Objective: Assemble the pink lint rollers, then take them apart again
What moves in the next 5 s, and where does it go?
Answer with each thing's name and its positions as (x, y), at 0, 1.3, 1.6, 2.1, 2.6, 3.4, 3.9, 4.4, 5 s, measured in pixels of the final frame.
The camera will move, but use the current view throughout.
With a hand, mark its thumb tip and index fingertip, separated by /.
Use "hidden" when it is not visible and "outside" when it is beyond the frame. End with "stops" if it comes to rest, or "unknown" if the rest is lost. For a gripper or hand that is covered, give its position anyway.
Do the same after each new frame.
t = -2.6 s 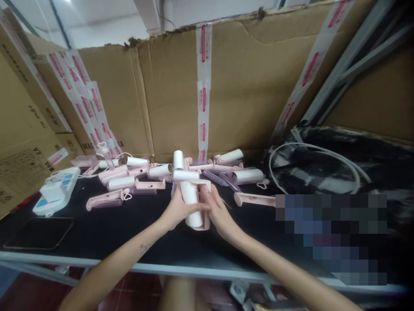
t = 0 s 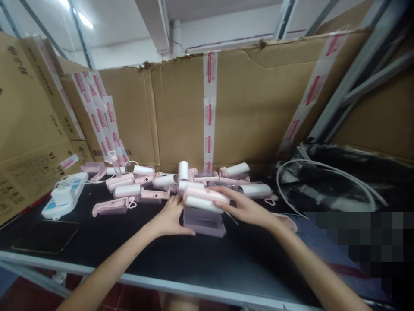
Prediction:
white lint roll: (204, 204) (200, 237) (200, 235) (200, 235) (196, 238) (202, 238) (204, 242) (204, 241) (181, 230)
pink roller frame: (207, 194) (200, 225) (201, 223) (198, 225) (193, 229) (197, 227) (208, 231) (207, 231) (182, 220)
translucent purple roller cover: (204, 223) (199, 240) (198, 239) (198, 239) (195, 241) (203, 242) (206, 250) (207, 249) (183, 236)
translucent purple handle: hidden (215, 187) (224, 177) (204, 201) (196, 206) (203, 207) (206, 205) (192, 202) (174, 197)
left hand: (194, 235)/(192, 203) (188, 243)/(190, 216) (190, 243)/(190, 216) (190, 243)/(189, 216) (196, 247)/(187, 222) (199, 250)/(190, 199) (220, 199)/(210, 213) (222, 209)/(213, 212) (192, 195)/(178, 204)
right hand: (215, 203)/(206, 190) (216, 191)/(218, 189) (215, 185)/(214, 178) (191, 206)/(201, 201) (186, 209)/(197, 213) (197, 220)/(197, 209) (213, 151)/(202, 139) (186, 172)/(177, 164) (217, 176)/(216, 175)

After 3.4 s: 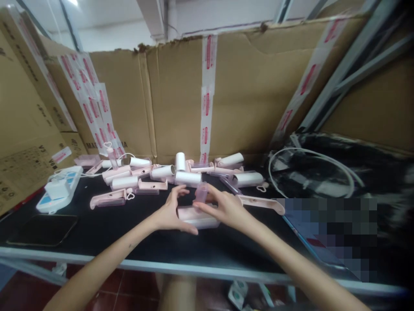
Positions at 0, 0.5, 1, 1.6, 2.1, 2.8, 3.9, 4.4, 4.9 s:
white lint roll: (201, 223) (203, 226) (203, 225) (181, 216) (183, 222) (181, 222) stops
pink roller frame: (196, 213) (206, 216) (206, 216) (182, 206) (187, 213) (183, 213) stops
translucent purple roller cover: (203, 225) (203, 230) (203, 229) (181, 220) (183, 226) (181, 226) stops
translucent purple handle: (201, 194) (204, 192) (191, 189) (174, 186) (183, 190) stops
pink heart-loop cap: hidden hidden hidden hidden (193, 158) (189, 178) (183, 179) stops
left hand: (198, 233)/(189, 187) (217, 186)/(208, 200) (220, 195)/(212, 198) (192, 182)/(177, 192) (199, 186)/(184, 194) (198, 192)/(191, 192) (195, 196)/(194, 186) (201, 192)/(195, 181) (202, 191)/(193, 182)
right hand: (196, 206)/(195, 196) (213, 138)/(202, 126) (186, 160)/(176, 153) (213, 165)/(213, 165) (186, 156)/(186, 152) (189, 183)/(189, 177) (180, 186)/(176, 185) (177, 179)/(177, 185) (176, 180)/(181, 187)

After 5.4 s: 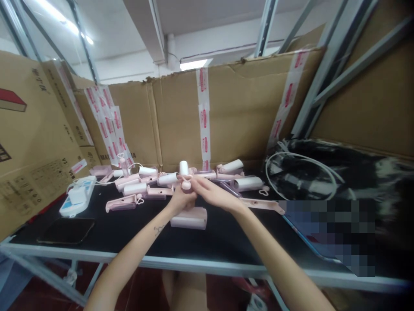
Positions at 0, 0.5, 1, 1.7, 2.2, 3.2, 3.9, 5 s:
white lint roll: (189, 222) hidden hidden hidden (203, 225) (204, 227) (207, 229) hidden
pink roller frame: (190, 213) (189, 219) (189, 218) (190, 220) (202, 215) (204, 217) (206, 218) (109, 184)
translucent purple roller cover: (189, 225) (190, 230) (190, 228) (191, 230) (203, 228) (204, 228) (208, 231) (112, 190)
translucent purple handle: (187, 194) hidden hidden hidden (204, 194) (206, 196) (207, 202) (103, 171)
pink heart-loop cap: (186, 183) (187, 180) (185, 178) (188, 181) (205, 182) (206, 183) (210, 186) (100, 161)
left hand: (202, 189)/(195, 190) (207, 192)/(201, 193) (205, 193)/(197, 189) (204, 189)/(199, 188) (216, 198)/(212, 204) (221, 206)/(218, 200) (203, 238)/(201, 205) (114, 185)/(96, 182)
right hand: (186, 179)/(179, 180) (186, 180)/(183, 183) (186, 182)/(180, 185) (185, 182)/(182, 179) (194, 177)/(206, 180) (200, 179)/(213, 190) (217, 220)/(205, 195) (211, 200)/(206, 193)

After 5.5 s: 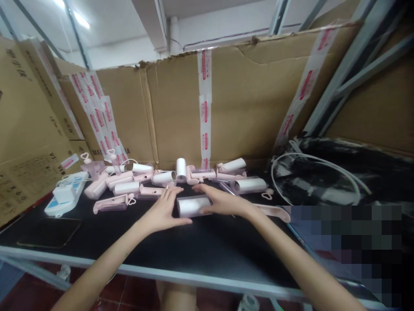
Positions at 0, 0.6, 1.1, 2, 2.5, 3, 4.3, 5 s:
white lint roll: (193, 206) (194, 199) (192, 221) (194, 223) (193, 223) (187, 204) (193, 207) (193, 218)
translucent purple roller cover: (194, 212) (203, 209) (195, 199) stops
pink roller frame: (270, 212) (270, 212) (270, 212) (270, 212) (270, 212) (270, 212) (270, 212) (253, 211)
round pink roll end cap: hidden hidden (190, 179) (193, 212) (194, 213) hidden hidden hidden
round pink roll end cap: hidden hidden hidden hidden hidden (195, 186) (195, 194) (193, 210)
left hand: (190, 221)/(185, 190) (196, 214)/(188, 189) (198, 233)/(195, 210) (199, 235)/(197, 210) (196, 239)/(188, 196) (183, 206)/(170, 178) (192, 222)/(183, 193) (198, 233)/(191, 206)
right hand: (201, 209)/(193, 189) (201, 192)/(199, 173) (193, 191)/(188, 194) (206, 221)/(192, 215) (207, 201)/(194, 191) (194, 186)/(196, 187) (198, 209)/(191, 192) (265, 216)/(262, 211)

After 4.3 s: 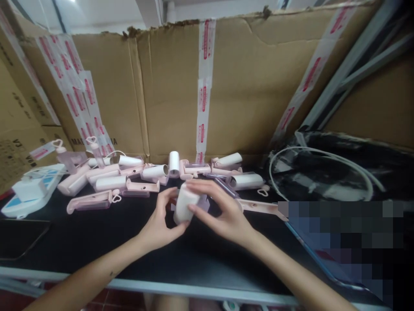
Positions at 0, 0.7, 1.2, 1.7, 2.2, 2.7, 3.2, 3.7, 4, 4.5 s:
white lint roll: (186, 205) (184, 217) (172, 186) (188, 203) (188, 208) (183, 217) (183, 228) (182, 235) (187, 229) (182, 196)
pink roller frame: (262, 207) (254, 208) (216, 187) (210, 204) (202, 211) (193, 226) (193, 233) (191, 242) (199, 230) (201, 196)
round pink roll end cap: (191, 190) (187, 208) hidden hidden hidden hidden hidden hidden hidden hidden
left hand: (185, 222)/(175, 189) (192, 235)/(184, 203) (179, 180)/(166, 175) (195, 198)/(179, 183) (201, 214)/(186, 183) (189, 238)/(192, 192) (185, 248)/(192, 215) (184, 258)/(189, 221) (178, 243)/(192, 203) (194, 212)/(182, 173)
right hand: (193, 209)/(185, 187) (262, 213)/(260, 207) (215, 181)/(207, 181) (206, 198)/(201, 192) (199, 201)/(195, 199) (203, 209)/(196, 202) (200, 222)/(197, 223) (201, 227)/(199, 231) (202, 227)/(190, 217) (200, 204)/(195, 184)

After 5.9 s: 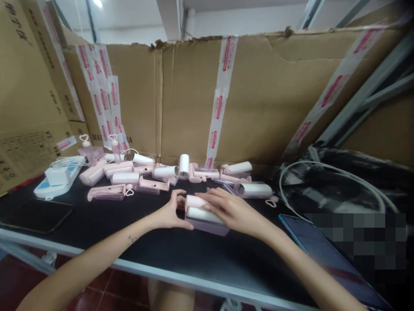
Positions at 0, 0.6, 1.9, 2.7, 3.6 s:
white lint roll: (205, 215) (201, 228) (202, 229) (205, 231) (196, 232)
translucent purple roller cover: (207, 225) (201, 233) (203, 233) (206, 236) (196, 236)
pink roller frame: (204, 204) (202, 215) (202, 218) (210, 220) (202, 222)
translucent purple handle: hidden (232, 189) (207, 195) (212, 198) (203, 198)
left hand: (193, 229)/(186, 194) (189, 234)/(193, 203) (196, 235)/(192, 211) (232, 207)/(222, 194) (218, 206)/(210, 205)
right hand: (206, 205)/(195, 196) (228, 189)/(232, 189) (202, 202)/(201, 194) (233, 154)/(226, 148) (218, 172)/(207, 173)

